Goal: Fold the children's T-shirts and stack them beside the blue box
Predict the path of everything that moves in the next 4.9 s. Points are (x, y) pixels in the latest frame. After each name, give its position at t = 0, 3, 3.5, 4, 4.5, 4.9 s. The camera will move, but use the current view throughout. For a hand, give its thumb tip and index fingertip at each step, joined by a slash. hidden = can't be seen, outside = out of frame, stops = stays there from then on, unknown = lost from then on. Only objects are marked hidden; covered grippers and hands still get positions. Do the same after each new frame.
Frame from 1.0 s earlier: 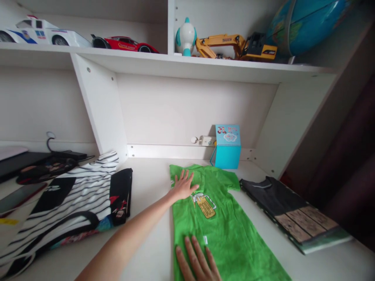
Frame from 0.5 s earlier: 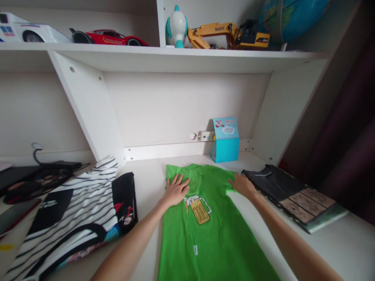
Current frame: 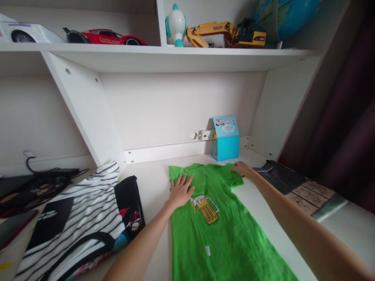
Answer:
green T-shirt: (216, 220) (218, 238) (200, 203) (198, 203) (209, 198) (203, 210)
left hand: (195, 187)/(193, 177) (191, 268)/(193, 260) (182, 182)/(179, 182) (180, 182)/(176, 179) (172, 197)/(182, 189) (229, 263)/(230, 227)

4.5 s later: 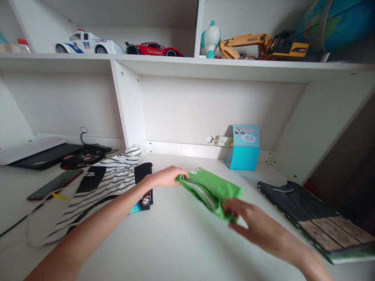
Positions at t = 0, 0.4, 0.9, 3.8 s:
green T-shirt: (210, 192) (203, 204) (214, 227) (305, 214)
white T-shirt with black stripes: (100, 190) (100, 190) (100, 190) (152, 187)
left hand: (178, 184)/(188, 180) (216, 250)/(224, 224) (188, 198)/(192, 187) (224, 170)/(226, 174)
right hand: (236, 223)/(228, 214) (224, 201)/(218, 192) (236, 233)/(231, 222) (213, 192)/(215, 180)

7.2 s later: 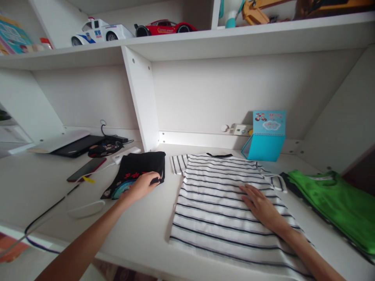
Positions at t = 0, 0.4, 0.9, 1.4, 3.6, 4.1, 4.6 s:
white T-shirt with black stripes: (229, 207) (228, 204) (227, 206) (226, 205) (247, 208) (244, 212) (245, 213)
left hand: (159, 182)/(162, 180) (190, 179)/(193, 173) (203, 177)/(201, 166) unknown
right hand: (243, 198)/(240, 188) (244, 199)/(240, 188) (269, 190)/(263, 186) (278, 162)/(281, 159) (203, 240)/(199, 224) (269, 180)/(268, 178) unknown

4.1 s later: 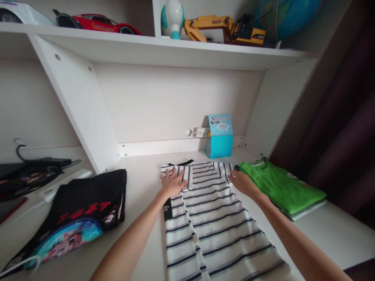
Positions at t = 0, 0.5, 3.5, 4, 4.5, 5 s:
white T-shirt with black stripes: (214, 216) (213, 216) (205, 229) (197, 196) (196, 186) (203, 205)
left hand: (187, 181)/(183, 172) (186, 181)/(183, 172) (186, 253)/(186, 265) (174, 177)/(174, 175) (174, 167)/(173, 164) (174, 176)/(179, 169)

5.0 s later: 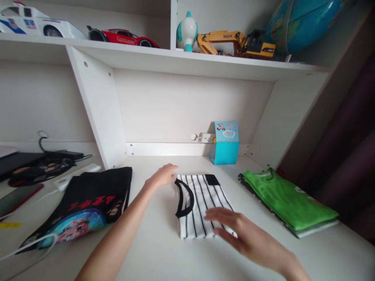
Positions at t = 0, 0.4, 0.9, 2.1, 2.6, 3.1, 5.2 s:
white T-shirt with black stripes: (203, 205) (212, 210) (215, 211) hidden (285, 197) stops
black T-shirt with cartoon print: (87, 205) (87, 205) (87, 205) (87, 205) (97, 202) (88, 204) (199, 229)
left hand: (177, 177)/(183, 171) (190, 222)/(194, 207) (189, 202)/(190, 203) (193, 187)/(195, 181) (117, 178)/(118, 171) (116, 165)/(118, 167) (162, 265)/(171, 257)
right hand: (217, 228)/(204, 219) (229, 227)/(225, 226) (230, 203)/(229, 200) unknown

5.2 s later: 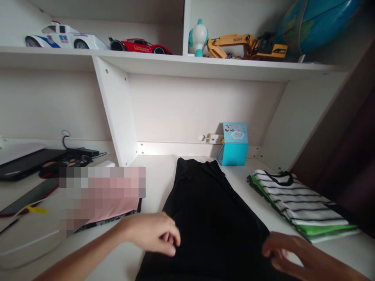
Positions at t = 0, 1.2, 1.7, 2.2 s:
black T-shirt with cartoon print: (208, 222) (201, 213) (197, 221) (194, 222)
left hand: (174, 252)/(181, 246) (179, 180)/(174, 172) (176, 183)/(174, 172) (177, 175)/(173, 167)

